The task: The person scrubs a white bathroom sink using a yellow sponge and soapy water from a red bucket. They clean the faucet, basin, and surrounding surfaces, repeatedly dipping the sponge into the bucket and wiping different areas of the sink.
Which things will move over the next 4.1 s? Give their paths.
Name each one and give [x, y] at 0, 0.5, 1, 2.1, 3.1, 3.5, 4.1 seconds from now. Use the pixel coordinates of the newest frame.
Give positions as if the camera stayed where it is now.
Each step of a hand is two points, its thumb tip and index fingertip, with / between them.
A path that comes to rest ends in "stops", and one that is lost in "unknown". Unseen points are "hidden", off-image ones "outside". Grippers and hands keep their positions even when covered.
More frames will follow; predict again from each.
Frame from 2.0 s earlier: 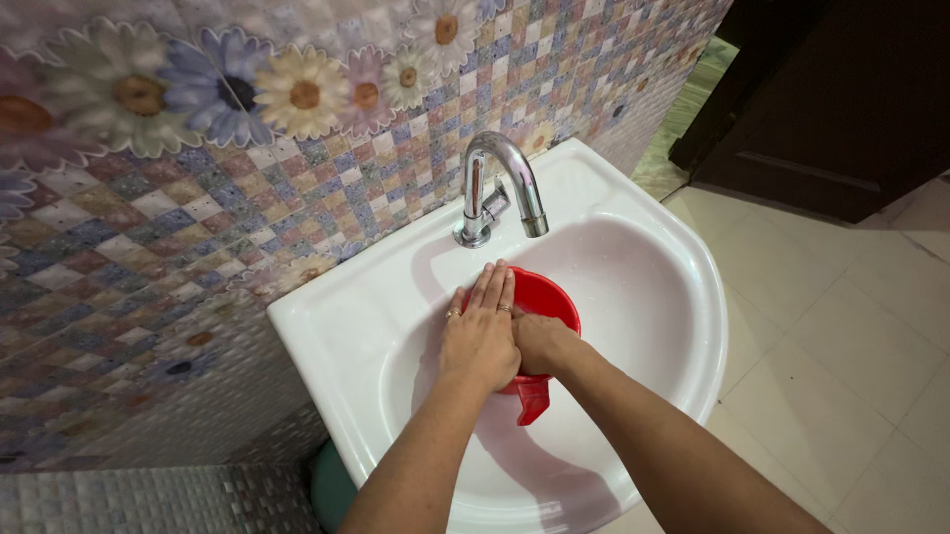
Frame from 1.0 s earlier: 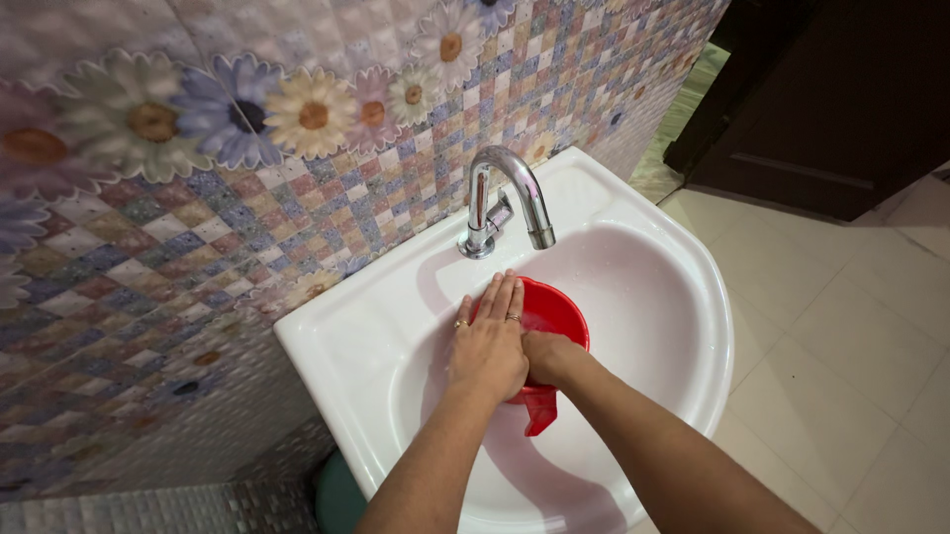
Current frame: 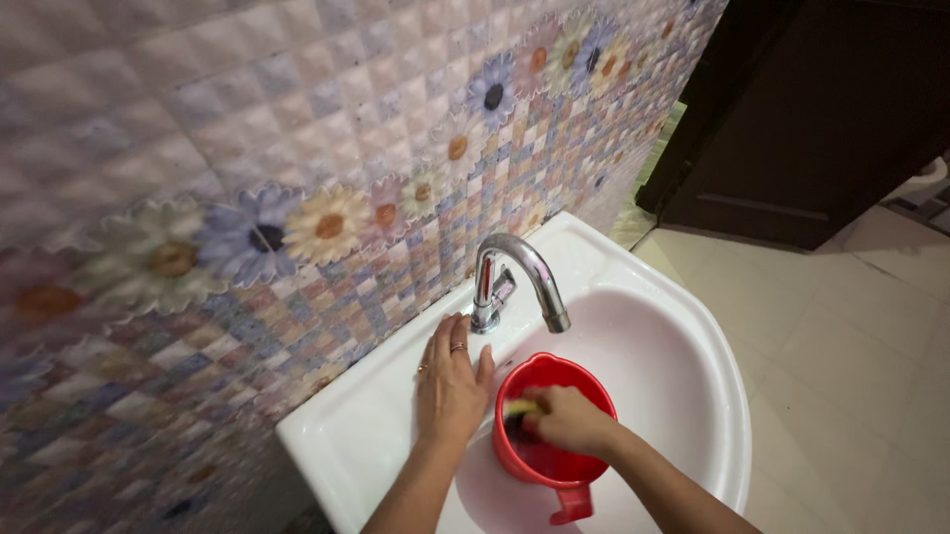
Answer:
yellow and green sponge: [520, 415] [552, 283] [539, 260] [540, 271] [544, 281] [536, 270] [547, 276]
left hand: [486, 348]/[461, 318] [509, 363]/[467, 297] [518, 366]/[470, 292] stops
right hand: [522, 420]/[511, 400] [546, 293]/[556, 267] [552, 283]/[545, 265] [557, 305]/[537, 279] [560, 321]/[539, 303] [544, 314]/[534, 273] [556, 306]/[541, 292]

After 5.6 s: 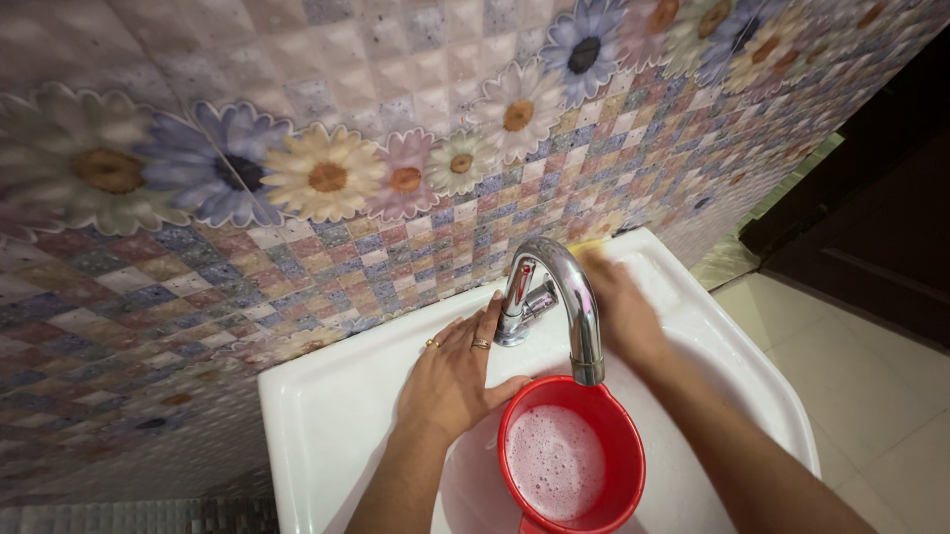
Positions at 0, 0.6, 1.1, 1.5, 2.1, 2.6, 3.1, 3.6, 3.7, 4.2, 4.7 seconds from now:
yellow and green sponge: [588, 251] [624, 264] [606, 272] [618, 355] [552, 442] [587, 464] [581, 441] [529, 269] [523, 273] [564, 244] [492, 269]
left hand: [528, 380]/[491, 294] [526, 382]/[489, 294] [526, 385]/[488, 297] [520, 382]/[485, 294] [514, 382]/[479, 295] [502, 400]/[483, 295] [496, 400]/[479, 297] [425, 437]/[445, 348] stops
right hand: [583, 304]/[580, 259] [618, 293]/[618, 272] [611, 306]/[601, 275] [603, 361]/[592, 340] [640, 453]/[650, 435] [603, 438]/[616, 427] [592, 408]/[595, 422] [536, 281]/[539, 230] [531, 276]/[534, 229] [552, 283]/[568, 237] [491, 289]/[521, 275]

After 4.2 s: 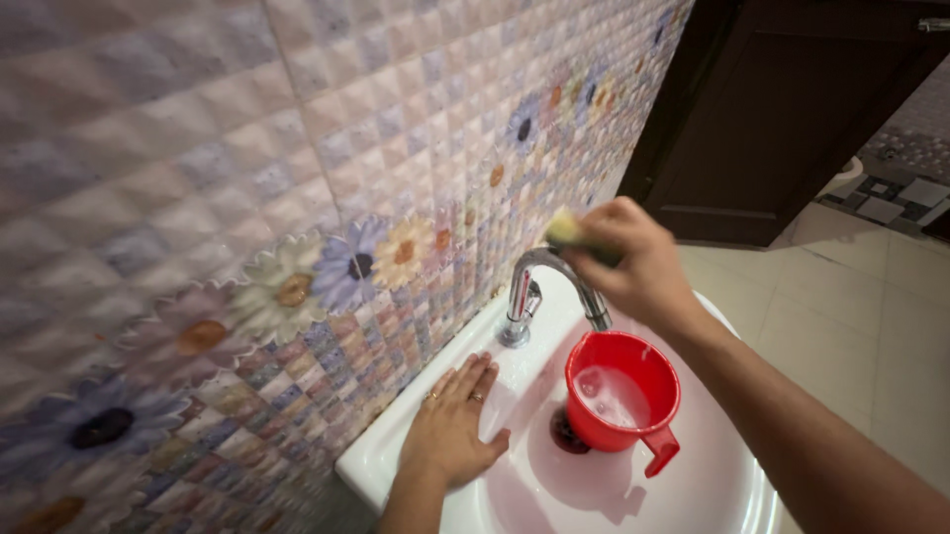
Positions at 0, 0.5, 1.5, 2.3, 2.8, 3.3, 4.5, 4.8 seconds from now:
yellow and green sponge: [572, 236] [506, 283] [480, 329] [484, 354] [485, 327] [485, 324] [489, 339] [544, 327]
left hand: [505, 435]/[489, 365] [508, 432]/[492, 361] [508, 440]/[472, 342] [511, 445]/[471, 345] [513, 439]/[475, 340] [510, 432]/[470, 332] [506, 437]/[466, 341] [508, 431]/[468, 340]
right hand: [571, 266]/[566, 233] [511, 298]/[527, 280] [489, 374]/[479, 338] [509, 400]/[488, 361] [499, 375]/[490, 336] [491, 376]/[485, 336] [498, 391]/[482, 342] [547, 366]/[537, 327]

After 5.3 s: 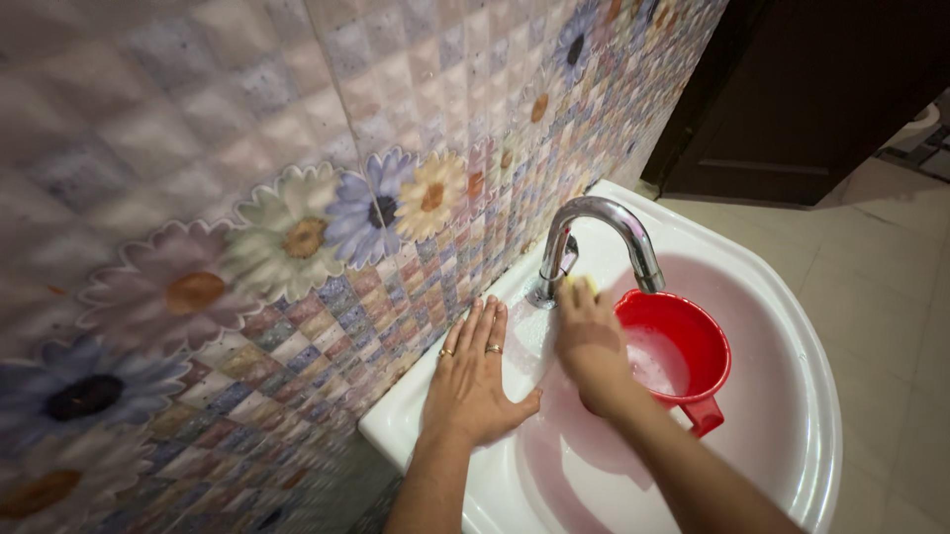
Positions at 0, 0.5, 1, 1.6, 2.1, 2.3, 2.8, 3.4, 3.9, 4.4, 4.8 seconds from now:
yellow and green sponge: [580, 285] [532, 332] [553, 312] [528, 326] [508, 298] [516, 271] [528, 310] [546, 264] [547, 243] [548, 280] [547, 286]
right hand: [575, 321]/[569, 286] [549, 374]/[526, 333] [571, 363]/[551, 316] [537, 374]/[511, 329] [519, 349]/[501, 308] [515, 324]/[505, 280] [538, 340]/[531, 309] [547, 261]/[561, 256] [549, 250]/[563, 243] [545, 273]/[557, 284] [546, 286]/[560, 304]

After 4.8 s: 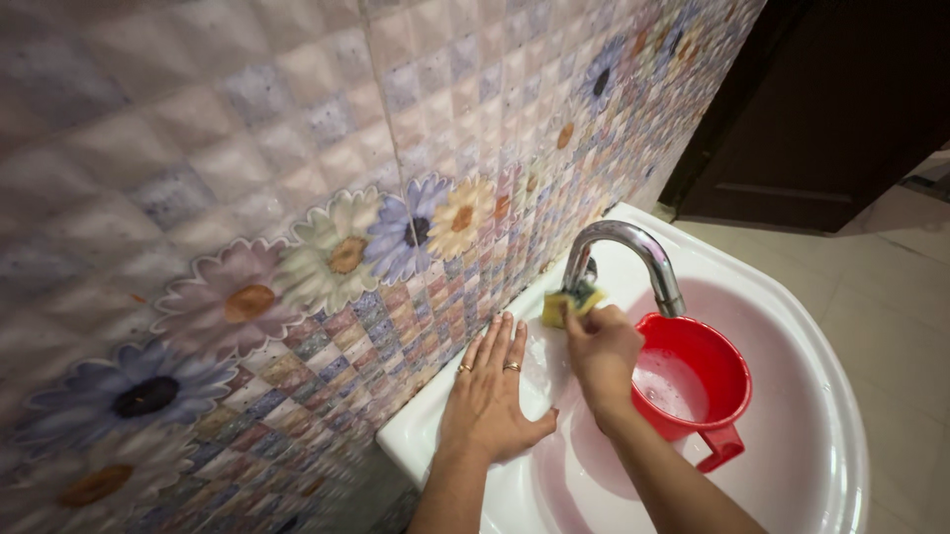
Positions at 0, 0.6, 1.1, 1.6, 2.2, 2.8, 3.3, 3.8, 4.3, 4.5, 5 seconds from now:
yellow and green sponge: [567, 306] [654, 248] [638, 240] [624, 234] [636, 231] [655, 288] [589, 289] [592, 228] [589, 251] [587, 260] [584, 283]
left hand: [554, 413]/[514, 320] [556, 413]/[517, 317] [557, 414]/[520, 316] [556, 410]/[520, 316] [554, 408]/[519, 311] [577, 315]/[548, 299] [572, 314]/[549, 313] [582, 308]/[559, 311] [579, 306]/[553, 304] [569, 316]/[545, 310] [571, 313]/[547, 312]
right hand: [566, 306]/[579, 324] [640, 283]/[667, 222] [573, 258]/[576, 253] [584, 243]/[619, 229] [596, 240]/[612, 222] [669, 277]/[639, 295] [586, 284]/[581, 249] [609, 247]/[600, 228] [596, 303]/[585, 267] [619, 328]/[582, 285] [609, 311]/[592, 285]

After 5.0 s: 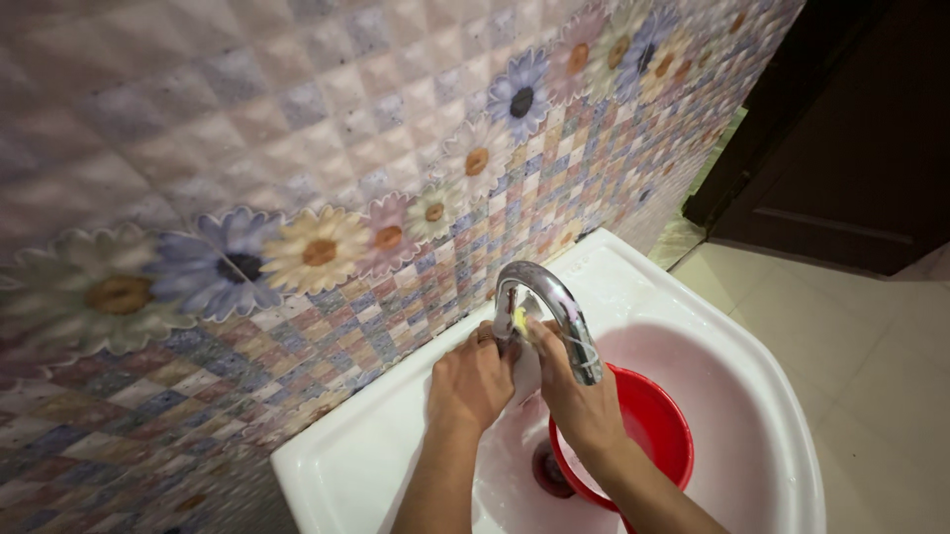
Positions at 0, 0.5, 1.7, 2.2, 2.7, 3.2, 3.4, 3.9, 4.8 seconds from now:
yellow and green sponge: [521, 319] [556, 331] [551, 326] [552, 318] [558, 327] [548, 319] [549, 329] [522, 329] [571, 309]
right hand: [544, 353]/[528, 323] [557, 324]/[563, 311] [564, 322]/[557, 309] [565, 314]/[562, 302] [570, 327]/[557, 300] [565, 320]/[558, 298] [564, 330]/[548, 299] [532, 352]/[519, 329] [580, 326]/[579, 308]

